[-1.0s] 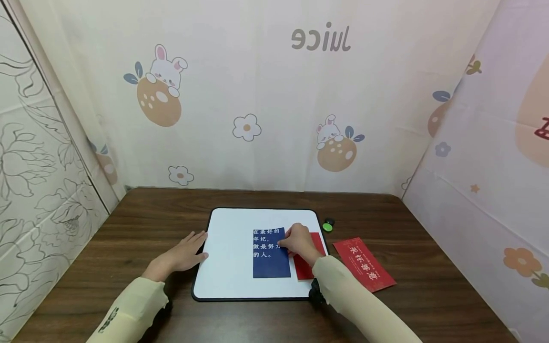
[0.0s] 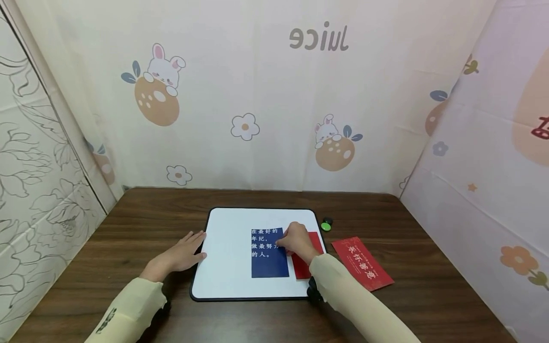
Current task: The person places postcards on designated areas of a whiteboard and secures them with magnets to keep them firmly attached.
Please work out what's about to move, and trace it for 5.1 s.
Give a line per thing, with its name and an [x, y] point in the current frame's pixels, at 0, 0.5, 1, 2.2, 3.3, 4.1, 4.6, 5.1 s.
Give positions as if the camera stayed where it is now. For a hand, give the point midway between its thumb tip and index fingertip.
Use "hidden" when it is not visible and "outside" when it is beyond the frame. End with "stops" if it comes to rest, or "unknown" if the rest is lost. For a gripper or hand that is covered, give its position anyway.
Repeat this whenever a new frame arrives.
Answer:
right hand: [288, 242] [287, 243] [290, 239] [320, 215] [338, 218] [338, 225] stops

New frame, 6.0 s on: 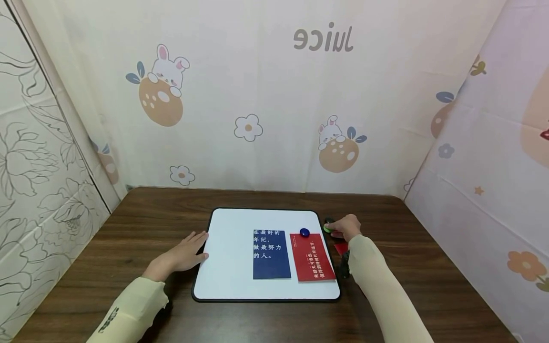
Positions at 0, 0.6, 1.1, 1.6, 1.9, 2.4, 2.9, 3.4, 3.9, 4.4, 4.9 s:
green round magnet: [328, 229] [329, 226] [326, 225] [320, 225] [316, 224] [312, 224] [307, 223] [302, 222] [298, 224] [292, 225] [287, 224]
right hand: [343, 226] [344, 224] [339, 222] [331, 222] [328, 222] [322, 222] [318, 220] [312, 219] [309, 220] [304, 221] [297, 222]

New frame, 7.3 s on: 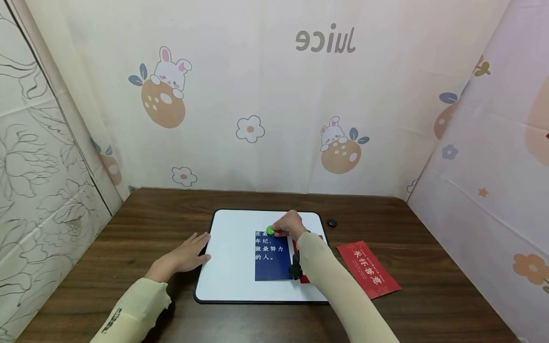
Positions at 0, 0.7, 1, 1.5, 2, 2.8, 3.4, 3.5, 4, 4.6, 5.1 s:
right hand: [281, 228] [282, 228] [283, 228] [283, 227] [289, 223] [305, 220] [320, 223] [324, 223] [342, 225] [363, 234] [377, 242]

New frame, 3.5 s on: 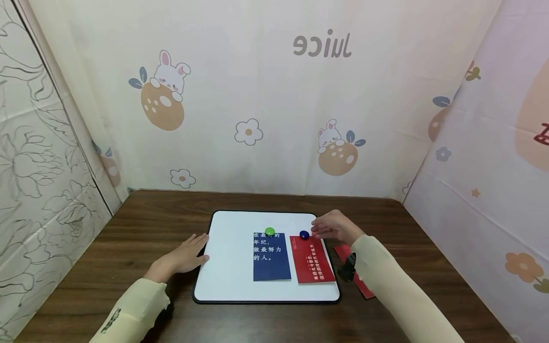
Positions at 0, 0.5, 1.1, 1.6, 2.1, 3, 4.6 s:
red postcard with four large characters: [345, 254] [345, 254] [345, 254] [345, 254] [345, 254] [367, 274] [371, 273]
right hand: [321, 224] [339, 225] [359, 234] [374, 241] [382, 249] [378, 259] [379, 261]

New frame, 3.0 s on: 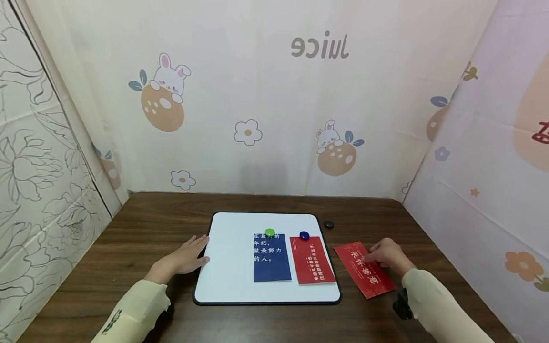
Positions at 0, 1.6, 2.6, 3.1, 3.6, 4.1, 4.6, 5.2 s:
red postcard with four large characters: [365, 269] [368, 268] [366, 265] [361, 259] [359, 252] [355, 248] [343, 245] [333, 241]
right hand: [378, 259] [378, 261] [379, 253] [378, 246] [376, 241] [372, 237] [363, 236] [351, 233]

